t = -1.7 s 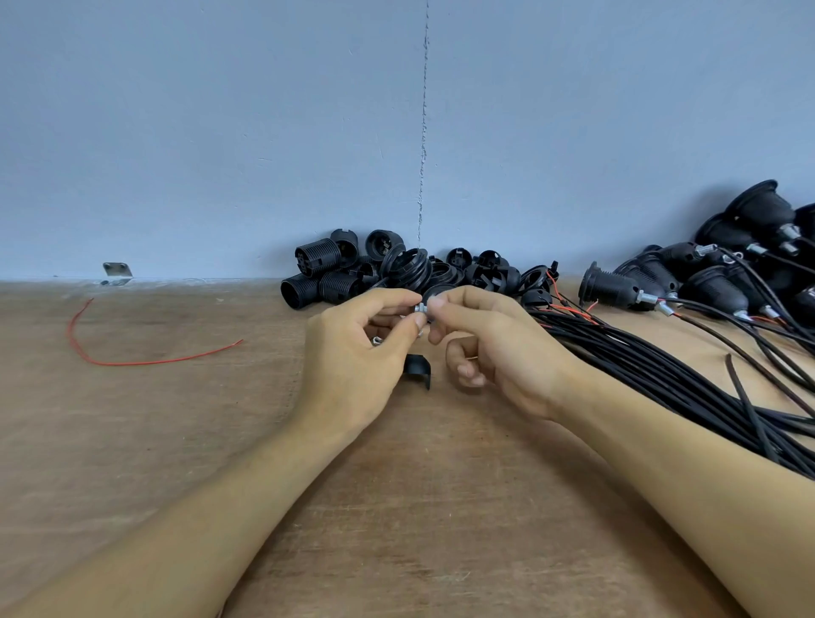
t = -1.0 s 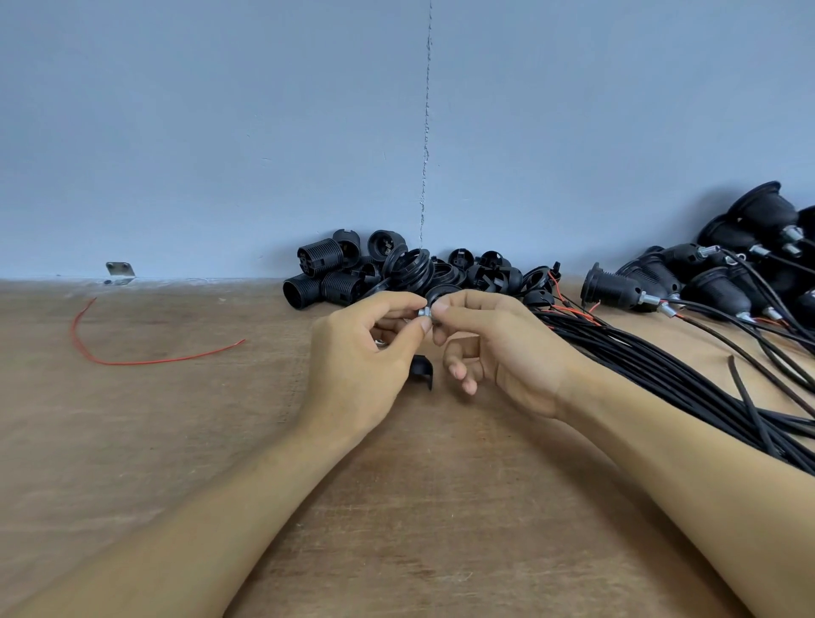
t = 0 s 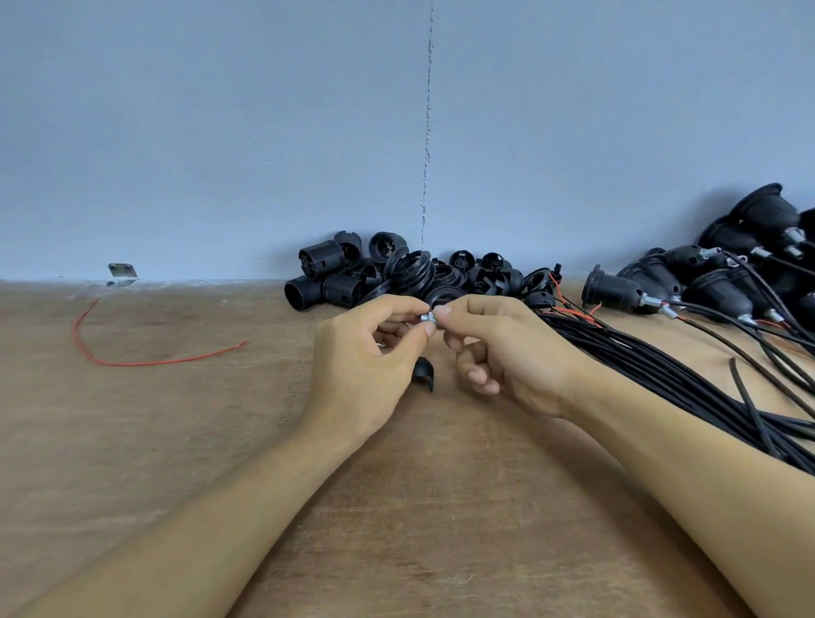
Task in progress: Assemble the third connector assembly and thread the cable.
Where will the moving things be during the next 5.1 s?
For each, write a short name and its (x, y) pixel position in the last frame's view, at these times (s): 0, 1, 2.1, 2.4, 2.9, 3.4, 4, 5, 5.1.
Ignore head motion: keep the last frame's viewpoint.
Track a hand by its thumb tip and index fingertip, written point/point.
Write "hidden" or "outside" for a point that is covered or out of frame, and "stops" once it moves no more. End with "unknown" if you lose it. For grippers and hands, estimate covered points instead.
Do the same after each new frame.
small threaded metal tube: (430, 317) (439, 319) (438, 325) (436, 324) (438, 329) (444, 330) (438, 326) (451, 325) hidden
silver hex nut: (424, 317) (431, 319) (433, 325) (430, 324) (435, 329) (441, 330) (433, 326) (442, 327) hidden
black domed socket cap: (423, 373) (423, 373) (417, 334) (417, 331) (422, 335) (426, 334) stops
left hand: (427, 326)/(433, 307) (451, 345)/(422, 295) (432, 359)/(427, 324) (438, 352)/(432, 314) (429, 355)/(429, 313) (428, 352)/(433, 310) (428, 349)/(429, 308) (443, 351)/(440, 317) (443, 347)/(441, 322)
right hand: (438, 298)/(441, 335) (444, 311)/(441, 332) (446, 324)/(441, 320) (443, 323)/(436, 318) (440, 307)/(453, 347) (440, 302)/(448, 326) (437, 309)/(443, 331) (447, 292)/(467, 345) (440, 307)/(454, 342)

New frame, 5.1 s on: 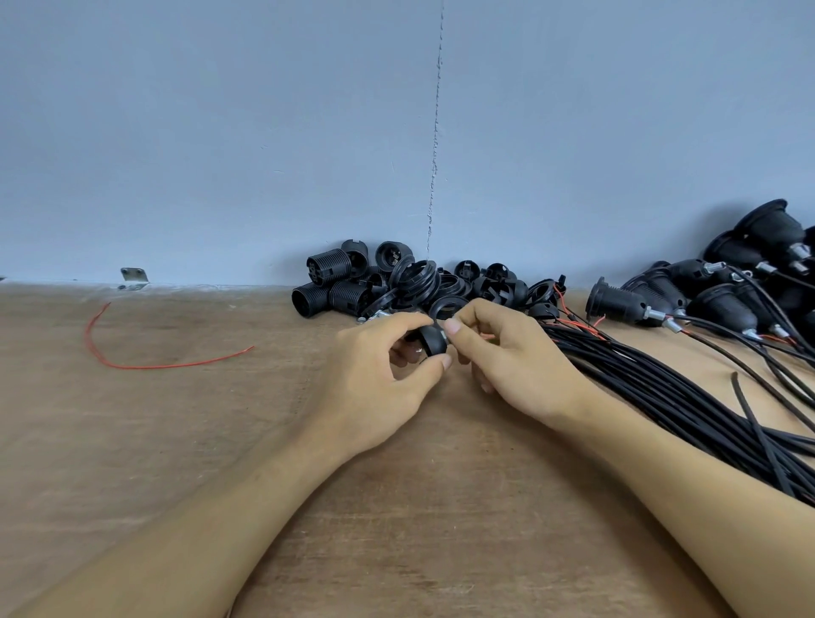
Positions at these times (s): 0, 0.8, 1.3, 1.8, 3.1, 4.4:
black domed socket cap: (432, 340) (439, 341) (437, 350) (424, 346) (375, 327) (369, 328)
black two-wire cable: hidden hidden hidden (546, 341) (463, 332) (457, 375)
left hand: (447, 357)/(446, 331) (458, 350)/(462, 337) (450, 364)/(452, 326) (440, 361)/(428, 330) (356, 284)/(378, 322) (401, 294)/(404, 334)
right hand: (445, 317)/(459, 352) (448, 310)/(478, 356) (451, 316)/(464, 360) (563, 344)/(542, 333) (461, 334)/(454, 337) (452, 375)/(442, 380)

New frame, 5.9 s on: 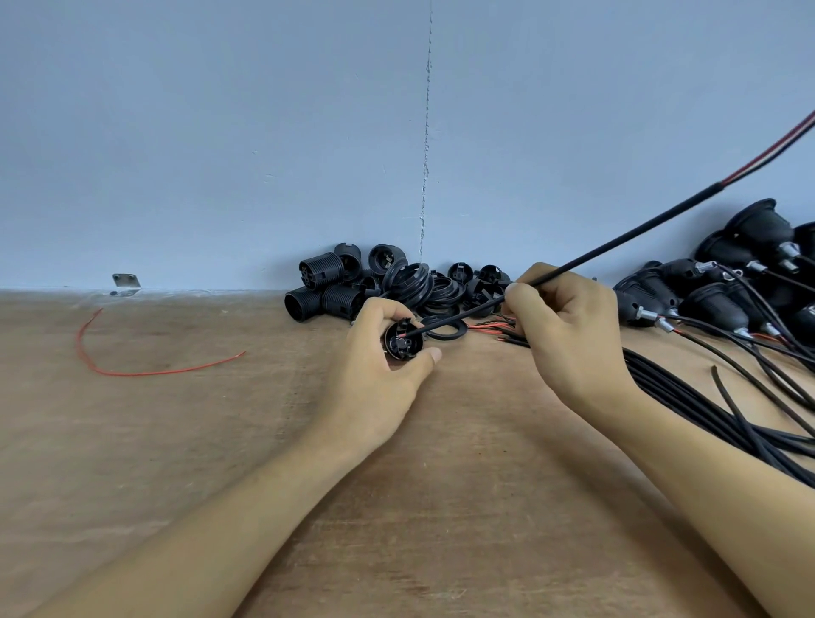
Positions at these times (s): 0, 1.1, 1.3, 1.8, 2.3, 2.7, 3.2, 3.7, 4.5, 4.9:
small threaded metal tube: hidden hidden hidden (429, 341) (419, 331) (454, 337) (456, 348) (455, 367) (447, 358) (448, 357)
silver hex nut: hidden hidden hidden hidden (414, 331) (445, 337) hidden hidden hidden hidden
black domed socket cap: (402, 340) (454, 354) (454, 341) (400, 327) (392, 322) (432, 341) (426, 345) (440, 360) (432, 347) (430, 347)
black two-wire cable: (573, 265) (524, 228) (476, 256) (395, 303) (523, 323) (528, 338) (506, 352) (556, 361) (541, 372) (545, 372)
left hand: (437, 351)/(417, 321) (489, 356)/(479, 341) (481, 323)/(486, 294) (424, 301)/(421, 304) (413, 309)/(383, 305) (432, 317)/(425, 323) (447, 346)/(418, 329) (437, 334)/(429, 335) (334, 293)/(344, 281) (332, 283)/(315, 238)
right hand: (514, 293)/(509, 319) (476, 273)/(510, 323) (462, 271)/(483, 319) (429, 347)/(431, 329) (556, 323)/(550, 329) (518, 333)/(522, 318) (451, 353)/(477, 358) (430, 375)/(421, 341) (419, 354)/(423, 323) (420, 355)/(422, 327)

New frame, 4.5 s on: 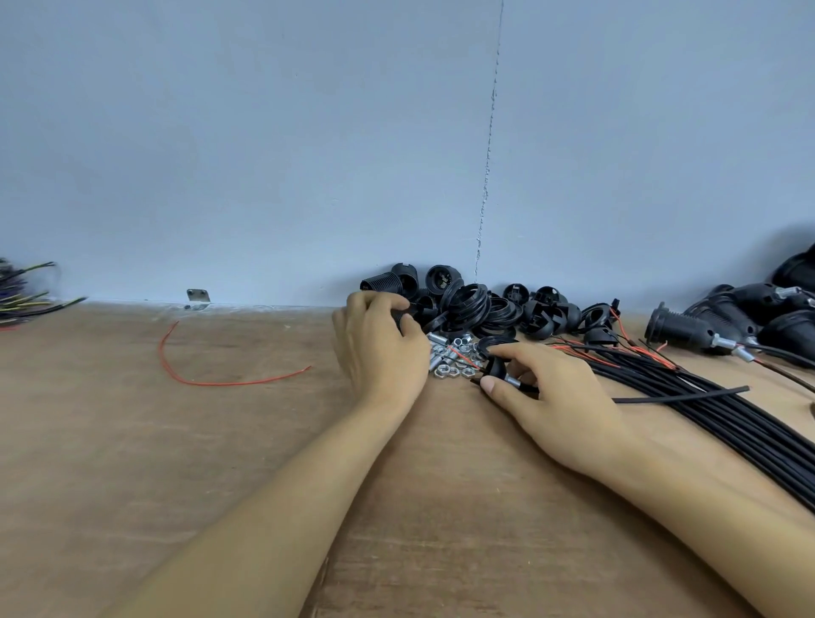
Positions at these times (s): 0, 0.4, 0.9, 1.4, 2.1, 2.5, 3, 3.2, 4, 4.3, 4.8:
black domed socket cap: (495, 370) (494, 369) (496, 369) (526, 363) (551, 378) (549, 402) (564, 413) (563, 417) (560, 384) (557, 385) (564, 390)
black two-wire cable: (615, 400) (620, 401) (621, 402) (650, 397) (685, 414) (704, 429) (737, 434) (733, 435) (708, 433) (707, 437) (711, 442)
black threaded socket body: (381, 284) (383, 280) (385, 276) (459, 294) (464, 359) (468, 364) (469, 377) (476, 380) stops
left hand: (397, 312)/(406, 301) (392, 302)/(377, 258) (388, 282)/(367, 260) (476, 304)/(462, 264) (484, 362)/(470, 333) (492, 384)/(464, 344) (481, 410)/(489, 359) (491, 410)/(499, 358) (497, 411)/(506, 361) stops
right hand: (484, 376)/(486, 344) (485, 377)/(484, 348) (486, 376)/(485, 343) (525, 360)/(499, 347) (514, 379)/(513, 377) (522, 363)/(526, 374) (512, 380)/(515, 386) (507, 382)/(508, 390) (508, 385)/(513, 391) stops

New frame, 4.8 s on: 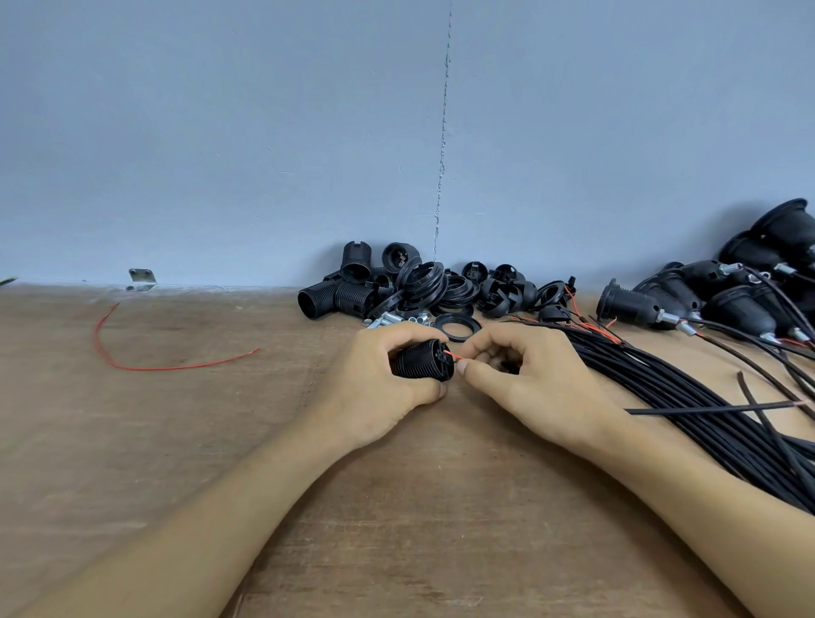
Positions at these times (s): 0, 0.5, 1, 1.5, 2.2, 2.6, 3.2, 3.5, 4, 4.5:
black domed socket cap: (509, 366) (507, 366) (505, 368) (504, 370) (501, 396) (509, 378) hidden hidden hidden hidden
black two-wire cable: (643, 412) (637, 414) (631, 414) (629, 415) (651, 420) (647, 423) (649, 425) (651, 426) (641, 426) (639, 428)
left hand: (447, 388)/(456, 336) (448, 389)/(461, 339) (451, 390)/(461, 339) (451, 388)/(461, 338) (440, 389)/(451, 338) (442, 393)/(442, 341) (442, 385)/(452, 344) (438, 379)/(449, 344) (433, 381)/(453, 347) (452, 392)/(472, 348)
right hand: (461, 363)/(461, 369) (457, 356)/(462, 371) (459, 360)/(461, 374) (457, 359)/(458, 368) (458, 344)/(457, 361) (454, 367)/(455, 368) stops

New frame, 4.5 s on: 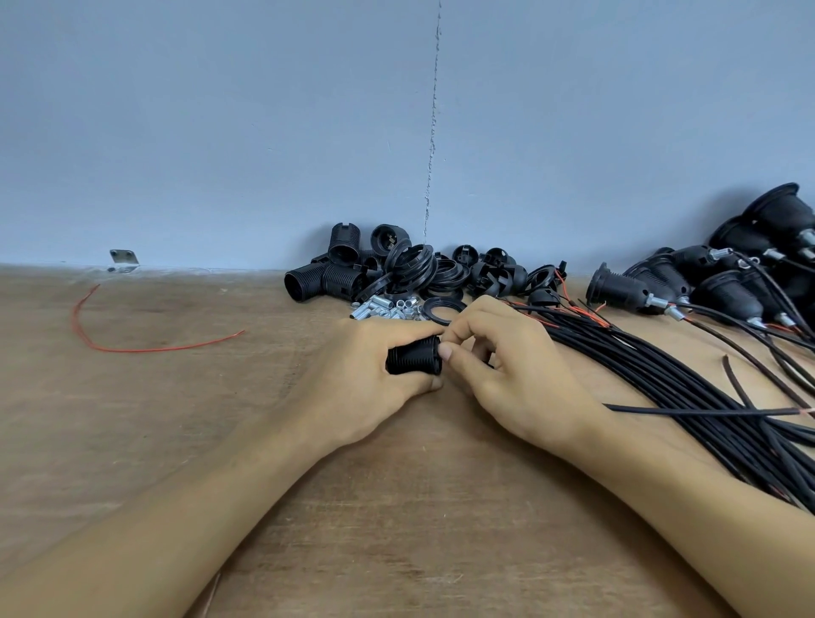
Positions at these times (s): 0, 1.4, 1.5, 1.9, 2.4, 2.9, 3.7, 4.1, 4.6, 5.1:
black domed socket cap: hidden hidden (496, 379) (482, 345) (470, 341) (460, 346) (442, 359) (445, 352) (465, 344) (494, 346)
black two-wire cable: (624, 409) (658, 412) (693, 414) (620, 407) (559, 392) (723, 416) (649, 416) (632, 419) (637, 380) (663, 352)
black threaded socket body: (414, 357) (417, 355) (412, 345) (418, 324) (434, 335) (428, 336) (424, 339) (420, 334) (434, 337) (464, 343)
left hand: (439, 375)/(459, 330) (445, 380)/(445, 323) (443, 372)/(425, 319) (432, 311)/(431, 291) (428, 319)/(427, 318) (428, 320)/(421, 313) (428, 322)/(450, 320) (430, 315)/(448, 324) (443, 334)/(433, 313) (438, 359)/(445, 350)
right hand: (444, 348)/(447, 358) (448, 340)/(450, 350) (445, 338)/(454, 333) (465, 359)/(449, 352) (457, 359)/(436, 328) (447, 368)/(445, 319) (419, 387)/(420, 313) (423, 373)/(426, 322) (456, 364)/(438, 313) (451, 371)/(454, 330)

